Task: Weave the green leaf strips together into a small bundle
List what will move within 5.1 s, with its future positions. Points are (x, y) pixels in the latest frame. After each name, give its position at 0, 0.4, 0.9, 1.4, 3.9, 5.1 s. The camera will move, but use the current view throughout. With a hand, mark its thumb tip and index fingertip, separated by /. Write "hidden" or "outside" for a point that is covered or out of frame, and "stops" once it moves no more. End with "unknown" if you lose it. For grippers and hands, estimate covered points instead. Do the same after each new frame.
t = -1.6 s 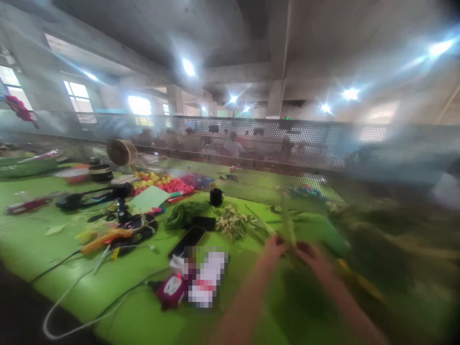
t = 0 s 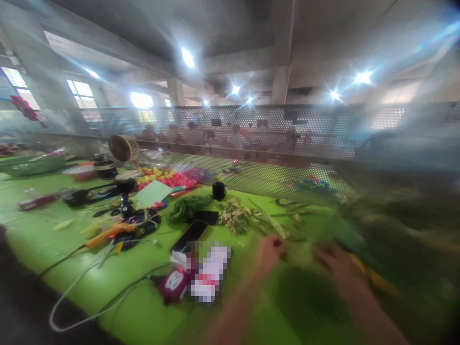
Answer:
bundle of green leaf strips: (322, 243) (311, 253) (301, 245) (300, 248) (315, 243) (301, 249)
left hand: (290, 245)/(286, 251) (281, 243)/(276, 223) (304, 256)/(302, 250) (299, 257)/(297, 253) (267, 226)/(264, 225) (300, 255)/(299, 252)
right hand: (314, 248)/(313, 247) (319, 248)/(317, 248) (307, 251)/(309, 253) (305, 254)/(307, 256) (320, 247)/(315, 249) (307, 252)/(307, 257)

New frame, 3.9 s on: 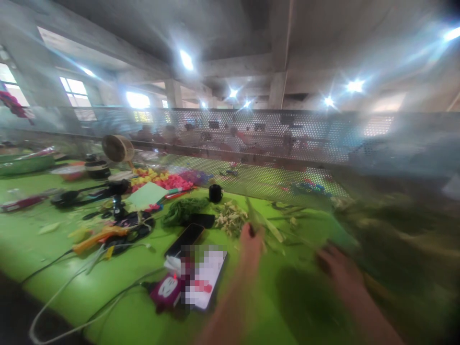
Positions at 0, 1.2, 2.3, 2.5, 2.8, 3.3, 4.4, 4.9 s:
bundle of green leaf strips: (310, 246) (297, 252) (317, 253) (320, 253) (312, 249) (297, 252) (298, 253) (317, 252)
left hand: (263, 229)/(260, 228) (297, 258)/(295, 256) (248, 217)/(244, 216) (234, 215)/(231, 214) (258, 225)/(257, 224) (294, 262)/(295, 255) (292, 259)/(294, 259) (279, 234)/(279, 236)
right hand: (316, 250)/(311, 253) (303, 256)/(303, 261) unknown

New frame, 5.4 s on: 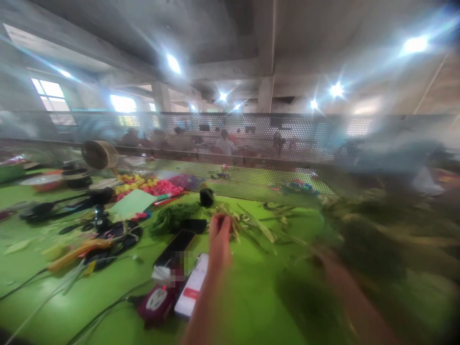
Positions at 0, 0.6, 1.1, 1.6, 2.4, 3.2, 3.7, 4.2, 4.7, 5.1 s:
bundle of green leaf strips: (299, 250) (291, 251) (292, 254) (284, 258) (275, 246) (266, 233) (285, 251) (289, 250) (289, 252) (294, 249)
left hand: (233, 219)/(229, 219) (293, 258)/(290, 255) (288, 263)/(289, 258) (282, 265)/(287, 255) (284, 249)/(287, 251) (272, 236)/(277, 240) (293, 265)/(294, 265) (290, 256)/(296, 260) (288, 251)/(293, 266) (271, 238)/(277, 251)

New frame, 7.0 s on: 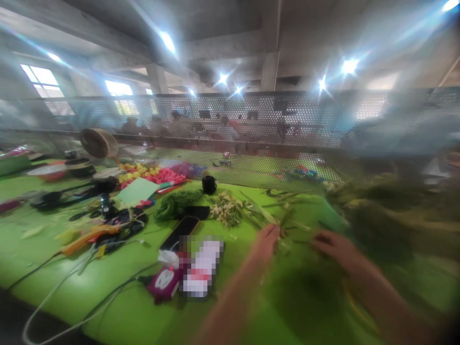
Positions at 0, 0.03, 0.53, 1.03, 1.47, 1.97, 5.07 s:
bundle of green leaf strips: (283, 226) (285, 226) (279, 230) (258, 226) (261, 226) (246, 222) (248, 223)
left hand: (282, 227)/(284, 238) (284, 229)/(286, 240) (282, 226)/(283, 235) (260, 215)/(260, 219) (261, 216)/(263, 221) (245, 210)/(247, 213) (247, 210)/(250, 215)
right hand: (311, 241)/(312, 245) (310, 240)/(311, 244) (312, 241)/(310, 238) (322, 235)/(319, 236) (277, 252)/(273, 250) (332, 288)/(332, 293) (307, 258)/(299, 241)

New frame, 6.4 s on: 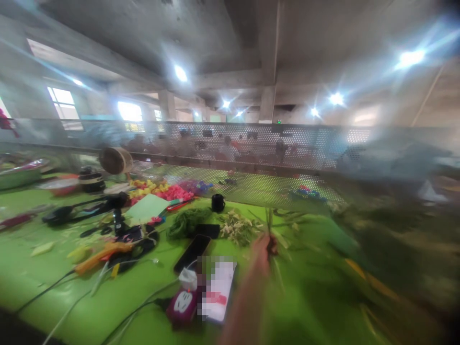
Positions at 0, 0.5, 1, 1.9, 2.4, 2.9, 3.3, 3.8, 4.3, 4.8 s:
bundle of green leaf strips: (271, 243) (275, 238) (292, 252) (298, 260) (296, 267) (287, 249) (305, 280) (290, 257) (292, 254) (305, 273)
left hand: (272, 233)/(273, 237) (273, 233)/(276, 239) (291, 245)/(292, 252) (296, 256)/(300, 267) (290, 267)/(292, 275) (288, 243)/(288, 252) (306, 283)/(309, 291) (285, 252)/(287, 256) (292, 250)/(296, 256) (305, 277)/(310, 282)

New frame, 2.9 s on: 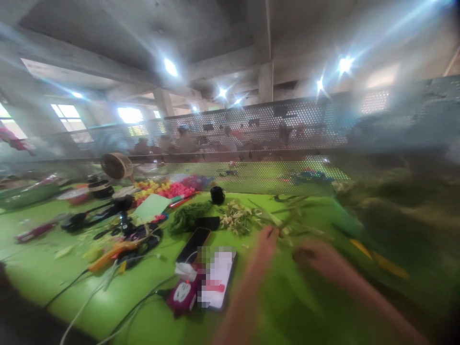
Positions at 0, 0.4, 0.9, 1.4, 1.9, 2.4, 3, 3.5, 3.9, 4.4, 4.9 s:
bundle of green leaf strips: (282, 236) (301, 266) (287, 243) (287, 240) (301, 258) (301, 259) (295, 254) (289, 242) (291, 245) (298, 246) (296, 244)
left hand: (282, 230)/(283, 239) (302, 269)/(305, 276) (281, 239)/(284, 242) (287, 237)/(292, 242) (300, 263)/(306, 267) (298, 265)/(303, 270) (292, 257)/(297, 261) (288, 238)/(289, 240) (287, 243)/(291, 243) (302, 248)/(304, 241) (289, 245)/(299, 241)
right hand: (298, 256)/(296, 261) (310, 240)/(309, 245) (299, 251)/(299, 258) (302, 245)/(301, 250) (304, 246)/(304, 251) (302, 248)/(303, 253) (301, 249)/(299, 251) (296, 244)/(294, 248) (295, 245)/(291, 248) (302, 236)/(303, 242) (301, 240)/(301, 246)

